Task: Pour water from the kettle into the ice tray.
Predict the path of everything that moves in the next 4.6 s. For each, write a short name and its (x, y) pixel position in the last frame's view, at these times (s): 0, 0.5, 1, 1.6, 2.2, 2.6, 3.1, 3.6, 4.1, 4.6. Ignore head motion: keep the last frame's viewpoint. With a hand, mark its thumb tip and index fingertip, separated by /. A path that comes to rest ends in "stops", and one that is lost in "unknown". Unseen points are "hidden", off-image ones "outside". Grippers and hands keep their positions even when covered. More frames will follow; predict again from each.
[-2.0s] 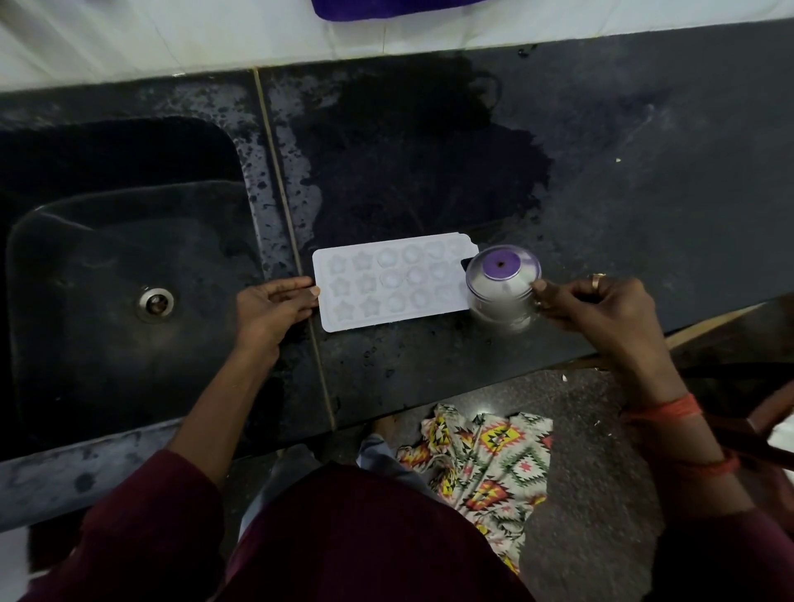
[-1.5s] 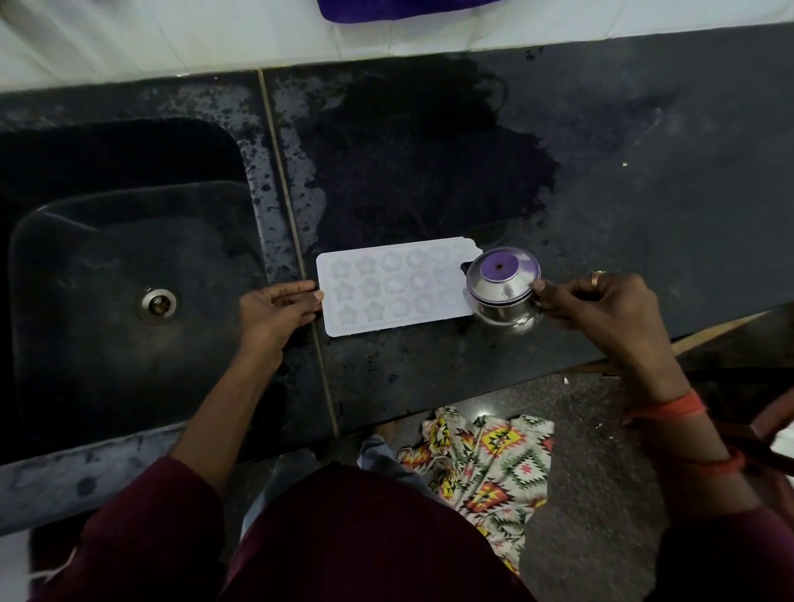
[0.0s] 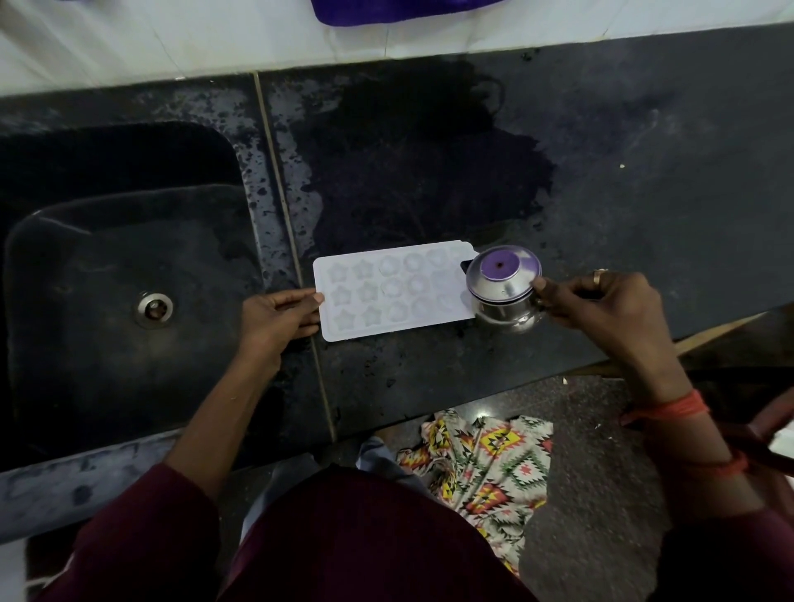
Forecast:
small steel kettle with lid: (505, 285) (497, 271) (499, 269) (499, 271) (487, 269) (475, 273) (474, 269) (472, 266) (473, 266) (474, 282)
right hand: (536, 280)/(542, 300) (527, 258)/(533, 278) (528, 257)/(536, 276) (527, 259)/(534, 279) (518, 260)/(523, 280) (504, 261)/(511, 278) (500, 256)/(509, 271) (498, 254)/(508, 268) (499, 253)/(508, 271) (503, 274)/(512, 288)

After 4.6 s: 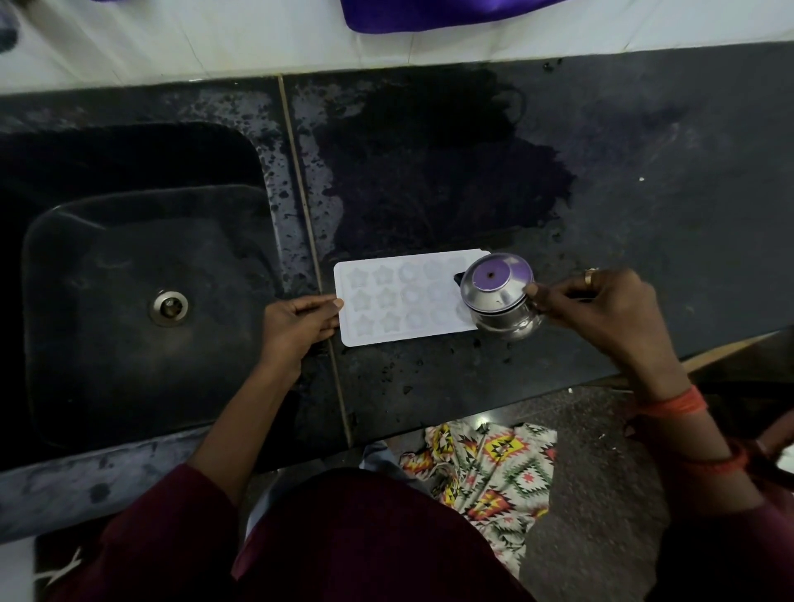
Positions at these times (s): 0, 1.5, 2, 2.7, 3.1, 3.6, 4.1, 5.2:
small steel kettle with lid: (499, 293) (505, 308) (505, 321) (506, 324) (505, 326) (488, 321) (476, 324) (476, 320)
right hand: (529, 287)/(537, 301) (538, 304)/(544, 320) (532, 317)/(546, 333) (531, 321)/(543, 336) (530, 322)/(542, 337) (521, 319)/(530, 333) (501, 321)/(515, 332) (505, 317)/(516, 330)

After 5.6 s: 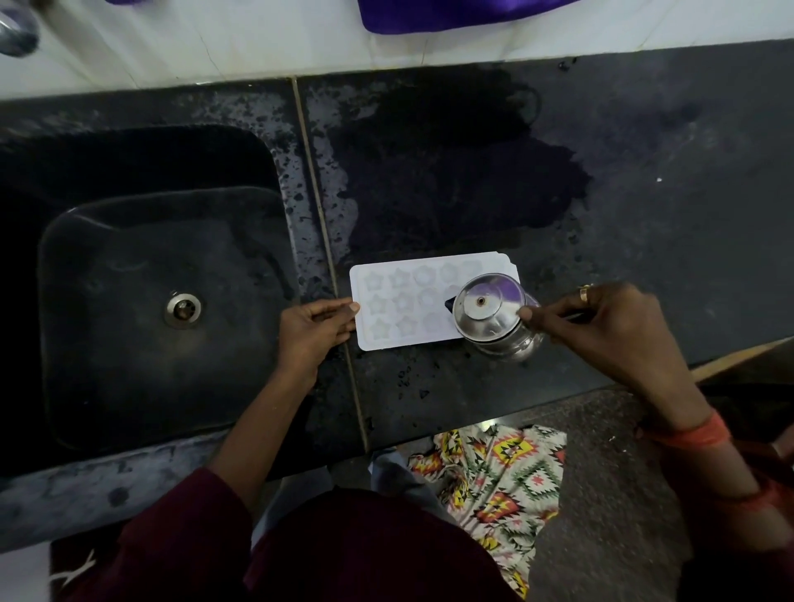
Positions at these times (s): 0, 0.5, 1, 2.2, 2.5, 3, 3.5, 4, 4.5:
small steel kettle with lid: (494, 314) (489, 306) (488, 301) (488, 273) (487, 273) (487, 278) (486, 278) (473, 276) (455, 279)
right hand: (520, 313)/(531, 323) (512, 300)/(524, 307) (512, 295)/(524, 302) (515, 265)/(527, 276) (513, 265)/(525, 276) (513, 271)/(525, 279) (510, 269)/(523, 276) (500, 268)/(511, 277) (471, 267)/(488, 277)

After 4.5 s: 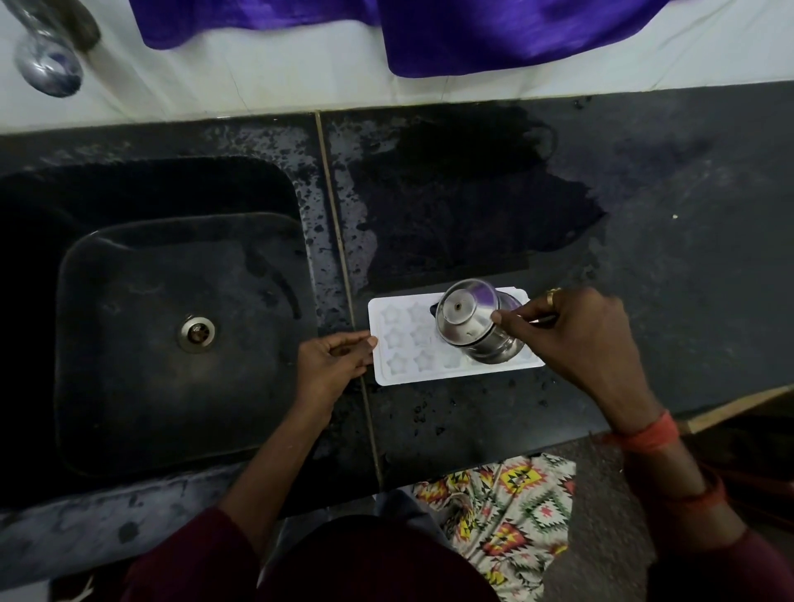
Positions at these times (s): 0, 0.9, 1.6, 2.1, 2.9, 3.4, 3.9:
small steel kettle with lid: (476, 320) (480, 316) (481, 336) (481, 341) (483, 340) (487, 357) (487, 366)
right hand: (493, 309)/(510, 319) (500, 307)/(516, 315) (501, 331)/(516, 338) (504, 333)/(516, 340) (506, 333)/(518, 342) (509, 354)/(522, 357) (509, 364)/(522, 366)

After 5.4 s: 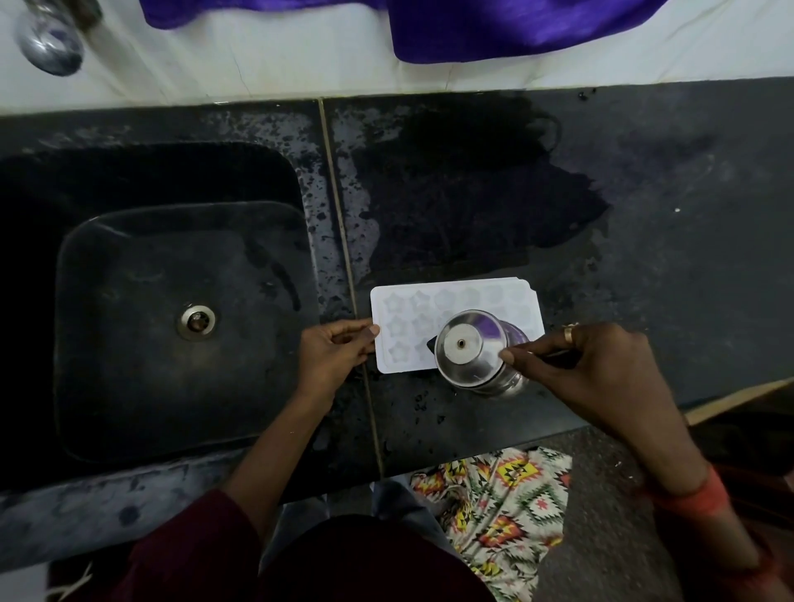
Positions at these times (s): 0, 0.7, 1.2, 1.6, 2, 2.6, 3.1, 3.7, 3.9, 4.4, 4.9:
small steel kettle with lid: (479, 353) (460, 352) (462, 351) (464, 350) (461, 337) (452, 324) (453, 320) (455, 320) (455, 312) (454, 303) (451, 303)
right hand: (512, 349)/(513, 355) (479, 356)/(494, 357) (477, 351)/(492, 354) (481, 351)/(497, 352) (478, 339)/(491, 343) (462, 322)/(480, 328) (463, 320)/(484, 325) (472, 315)/(489, 321) (477, 309)/(493, 313) (471, 295)/(488, 301) (465, 296)/(481, 303)

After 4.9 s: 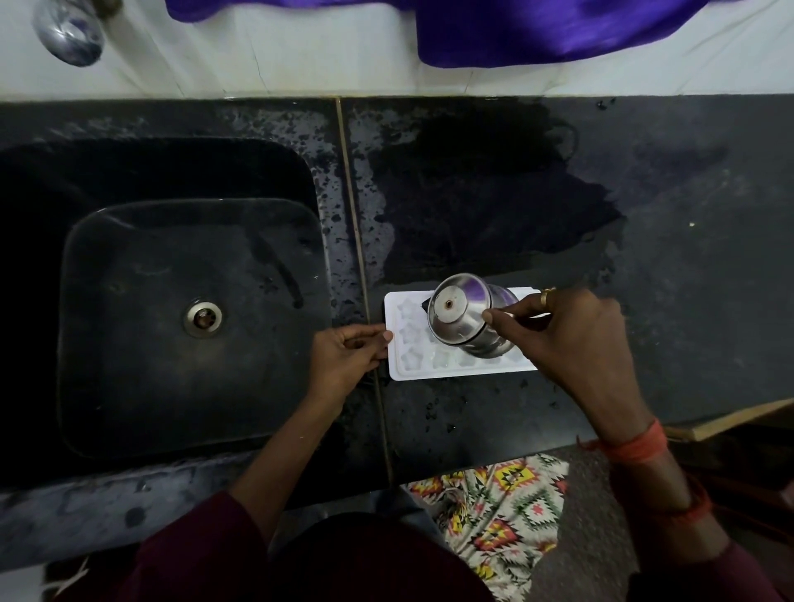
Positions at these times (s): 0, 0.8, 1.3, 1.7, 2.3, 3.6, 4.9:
small steel kettle with lid: (470, 314) (470, 313) (470, 311) (470, 263) (450, 231) stops
white ice tray: (469, 333) (470, 333) (469, 332) (471, 333) (471, 333) (471, 334) (490, 355)
left hand: (389, 335)/(386, 330) (389, 335)/(386, 330) (389, 335)/(387, 330) (389, 334)/(387, 329) (390, 333)/(389, 327) (384, 333)/(386, 328) (405, 341)/(403, 330)
right hand: (486, 308)/(501, 315) (485, 306)/(501, 309) (487, 306)/(504, 309) (515, 266)/(510, 277) (482, 252)/(474, 254) (562, 304)/(557, 300) (580, 345)/(566, 337)

